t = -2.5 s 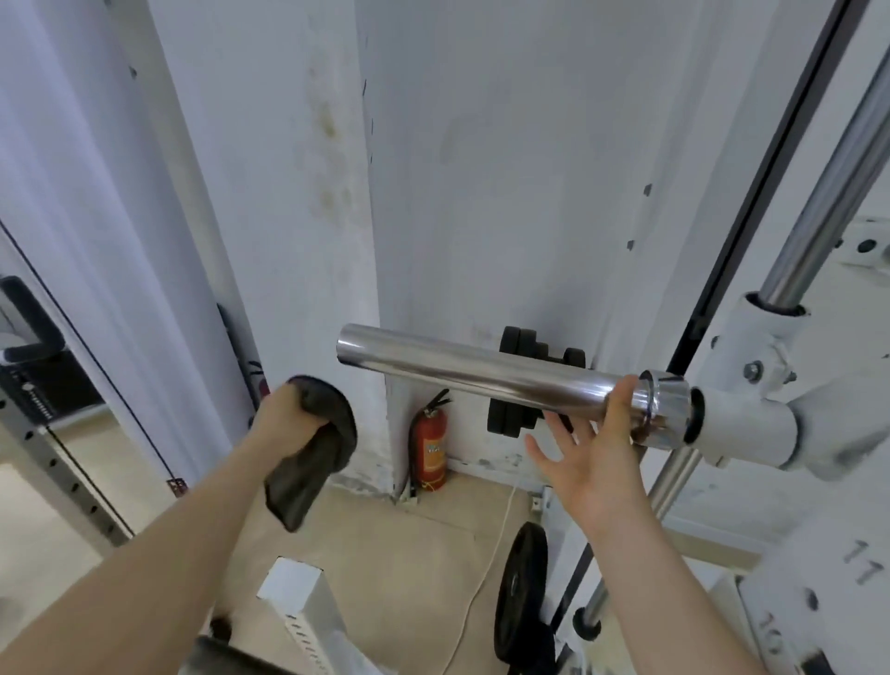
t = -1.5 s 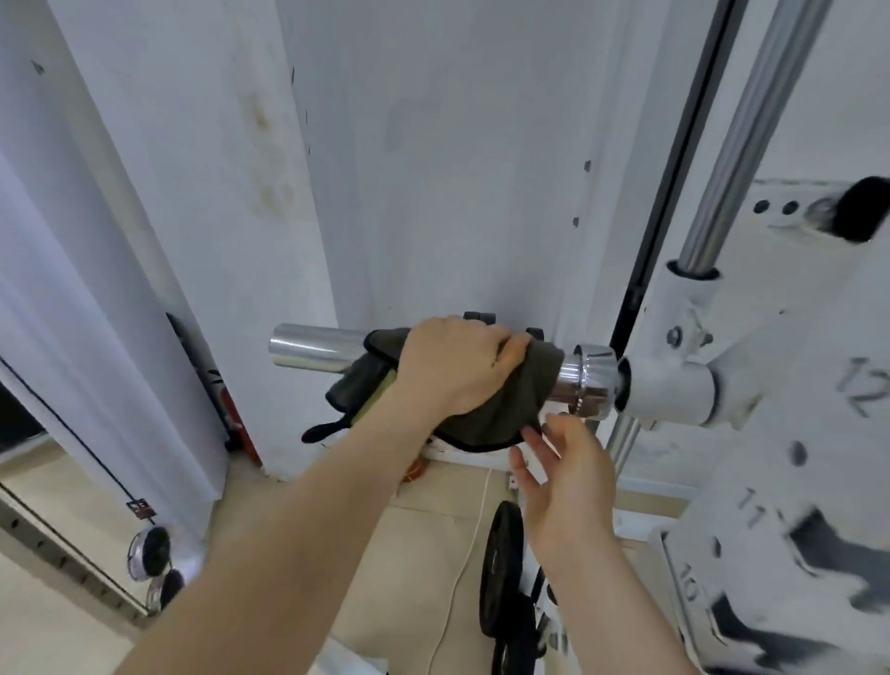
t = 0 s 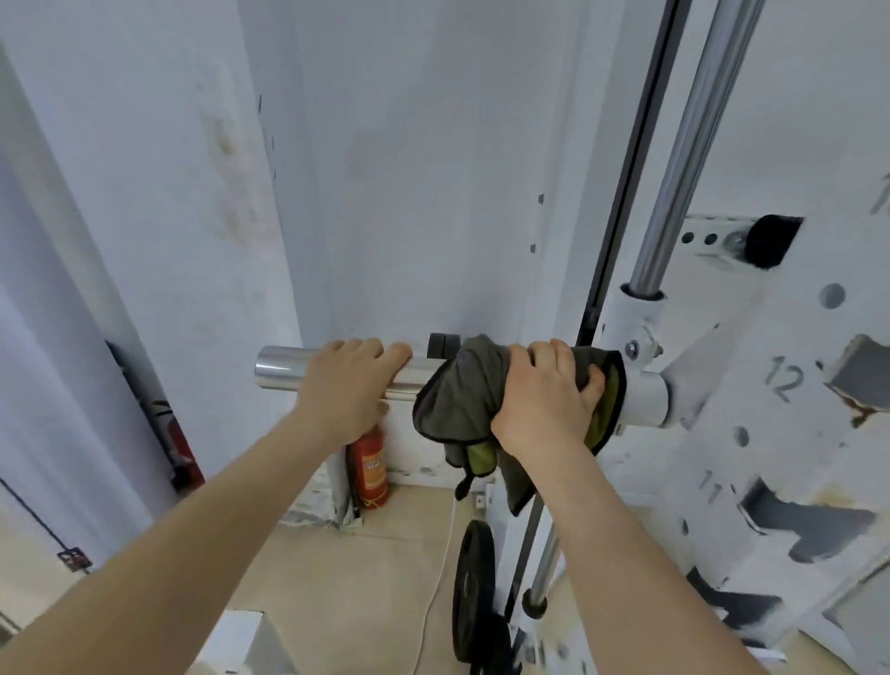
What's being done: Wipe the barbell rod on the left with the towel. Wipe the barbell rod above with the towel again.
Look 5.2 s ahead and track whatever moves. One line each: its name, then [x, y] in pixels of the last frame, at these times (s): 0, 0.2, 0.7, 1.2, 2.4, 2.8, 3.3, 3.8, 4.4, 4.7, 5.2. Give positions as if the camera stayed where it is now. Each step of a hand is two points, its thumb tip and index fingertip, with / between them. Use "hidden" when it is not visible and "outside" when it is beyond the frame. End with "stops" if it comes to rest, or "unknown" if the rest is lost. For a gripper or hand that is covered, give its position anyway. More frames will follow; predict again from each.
green and gray towel: [494, 411] [469, 405] [474, 394] [525, 383] [352, 394] [482, 414] [546, 401] outside outside outside outside
left hand: [369, 417]/[396, 365] [377, 400]/[385, 380] [371, 387]/[387, 365] [376, 398]/[390, 369] [275, 325]/[299, 339] [431, 356]/[430, 384] [479, 395]/[499, 371] [598, 502]/[605, 520] outside outside [826, 428]/[843, 386]
right hand: [505, 411]/[511, 347] [461, 401]/[462, 349] [494, 449]/[509, 373] [557, 331]/[546, 342] [366, 390]/[381, 342] [521, 406]/[511, 395] [538, 442]/[562, 370] [666, 603]/[627, 592] outside outside outside

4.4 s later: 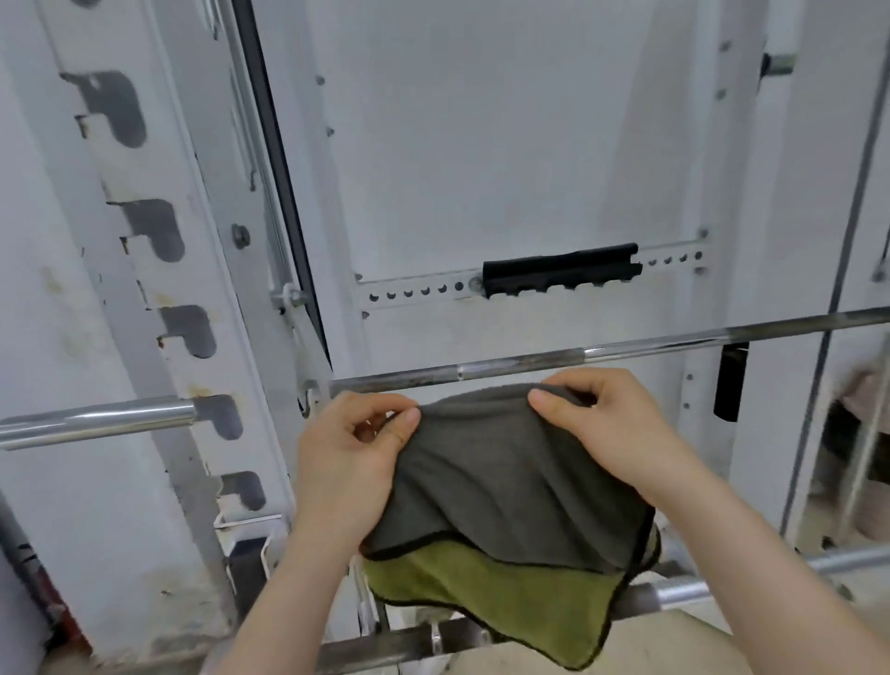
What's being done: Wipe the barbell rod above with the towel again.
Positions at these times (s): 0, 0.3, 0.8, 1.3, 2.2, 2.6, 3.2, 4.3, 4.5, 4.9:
green and gray towel: [508, 515] [478, 451] [450, 376] [454, 410] [445, 305] [469, 300] [485, 436] [488, 392] [482, 421] [537, 395]
left hand: [416, 410]/[425, 405] [411, 345]/[423, 341] [386, 381]/[394, 354] [368, 402]/[375, 387] [433, 308]/[415, 293] [431, 264]/[429, 245] [391, 374]/[409, 354] [370, 399]/[397, 378] [373, 379]/[400, 343] [539, 387]/[523, 362]
right hand: [527, 395]/[523, 405] [519, 344]/[512, 369] [450, 296]/[436, 302] [419, 379]/[412, 361] [460, 230]/[445, 249] [497, 230]/[490, 227] [487, 391]/[497, 367] [524, 370]/[533, 361] [458, 378]/[455, 375] [539, 382]/[550, 362]

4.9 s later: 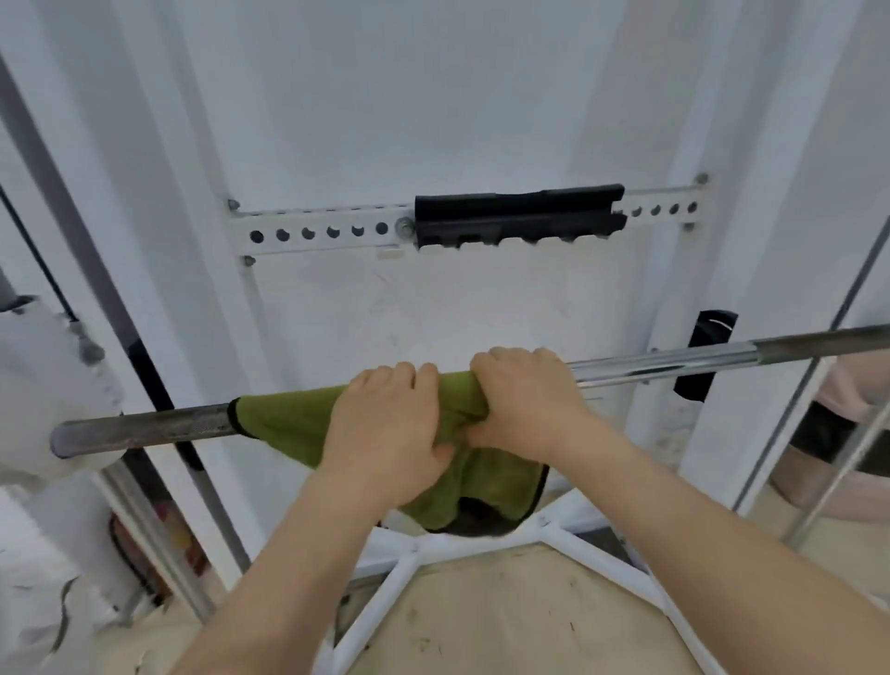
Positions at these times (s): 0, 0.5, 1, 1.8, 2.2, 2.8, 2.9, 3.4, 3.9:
green and gray towel: [452, 445] [461, 483] [464, 440] [255, 458] [491, 461] [479, 451] [460, 456] [599, 403] [744, 400]
left hand: [455, 436]/[435, 386] [454, 396]/[428, 394] [456, 393]/[433, 388] [240, 433]/[223, 434] [474, 396]/[453, 385] [495, 397]/[471, 377] [479, 391]/[435, 393] [739, 343]/[687, 341] [731, 357]/[710, 346]
right hand: [458, 421]/[480, 388] [503, 401]/[506, 359] [522, 379]/[528, 383] [514, 378]/[523, 381] [517, 384]/[522, 377] [527, 396]/[515, 360] [581, 394]/[557, 335] [749, 366]/[730, 307] [884, 333]/outside

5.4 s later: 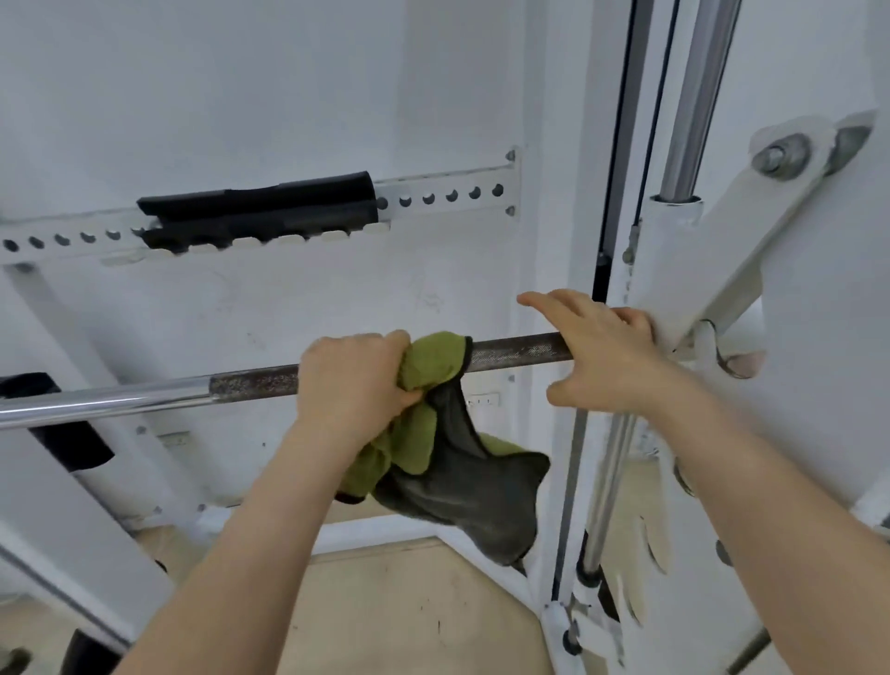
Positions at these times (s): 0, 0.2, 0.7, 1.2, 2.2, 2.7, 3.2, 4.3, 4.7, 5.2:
green and gray towel: [438, 445] [409, 406] [477, 423] [380, 439] [420, 444] [542, 431] [521, 489] [548, 472] [334, 442] [302, 440]
left hand: [408, 368]/[385, 361] [530, 378]/[506, 355] [271, 396]/[249, 383] [264, 381]/[237, 387] [262, 378]/[244, 385] [391, 403]/[394, 327] [632, 363]/[590, 338] [581, 359]/[584, 351] [270, 397]/[259, 387] [375, 385]/[365, 375]
right hand: [554, 390]/[516, 299] [541, 327]/[515, 279] [361, 405]/[379, 392] [374, 393]/[364, 361] [428, 377]/[433, 356] [565, 361]/[577, 342] [557, 394]/[606, 308] [620, 356]/[586, 344] [403, 404]/[404, 385] [402, 424]/[404, 399]

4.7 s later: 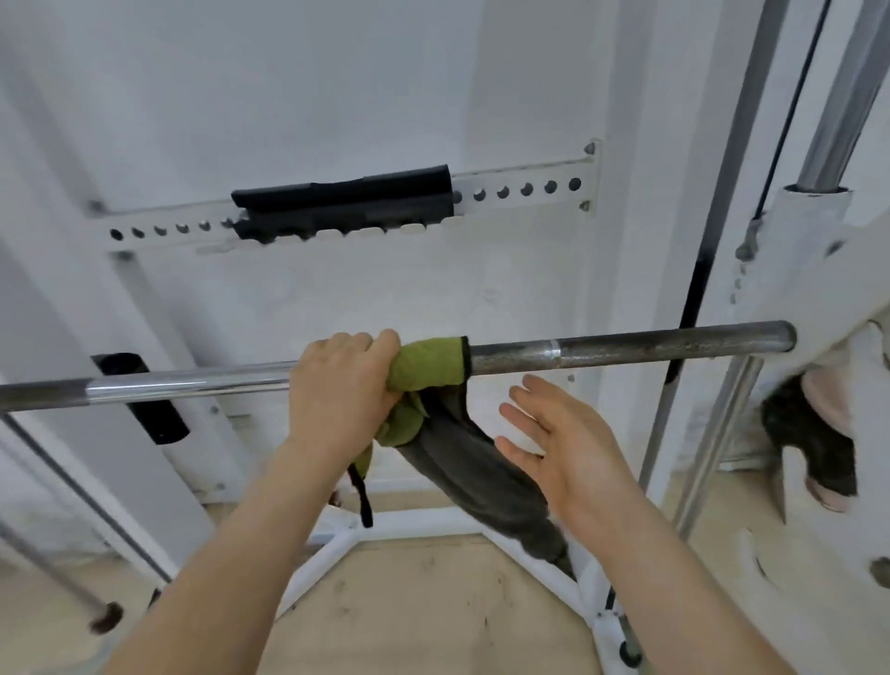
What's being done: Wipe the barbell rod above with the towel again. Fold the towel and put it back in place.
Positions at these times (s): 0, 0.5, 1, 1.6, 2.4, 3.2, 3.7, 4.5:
green and gray towel: [438, 431] [411, 427] [625, 423] [717, 403] [218, 448] outside hidden hidden
left hand: [375, 383]/[370, 373] [478, 377]/[476, 366] [651, 371]/[639, 360] [693, 356]/[702, 328] [180, 417]/[231, 369] outside unknown
right hand: [520, 396]/[515, 377] [522, 416]/[516, 392] [689, 393]/[709, 318] [709, 416]/[783, 356] [447, 482]/[450, 429] outside unknown

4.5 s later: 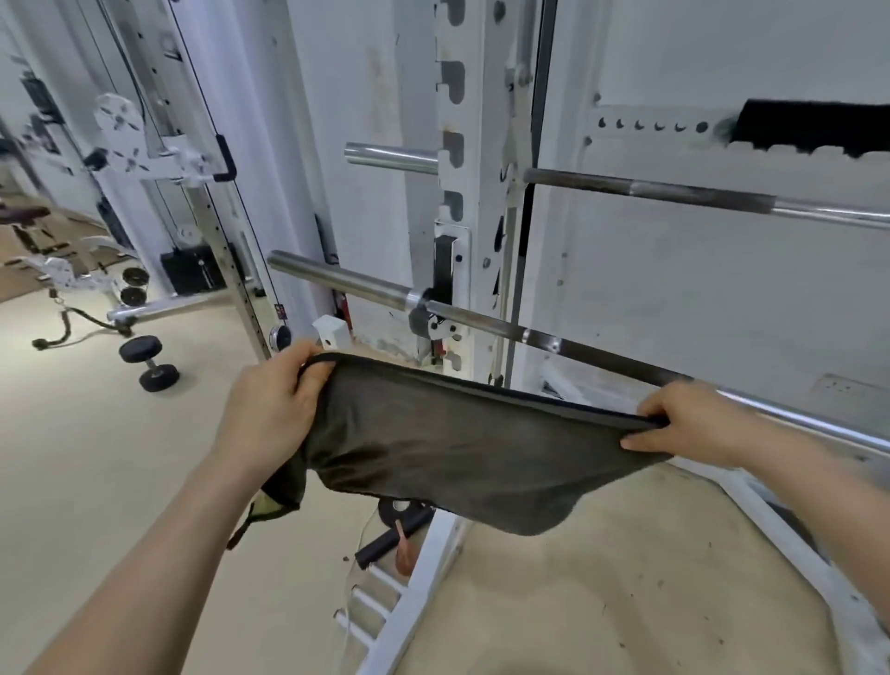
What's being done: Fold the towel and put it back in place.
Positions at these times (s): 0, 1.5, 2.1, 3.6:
green and gray towel: [459, 445] [309, 322] [201, 211] [314, 325]
left hand: [321, 354]/[333, 362] [271, 282]/[272, 298] [175, 204]/[185, 229] [277, 328]/[284, 321]
right hand: [623, 441]/[662, 443] [304, 279]/[304, 287] [221, 170]/[211, 173] [332, 317]/[337, 318]

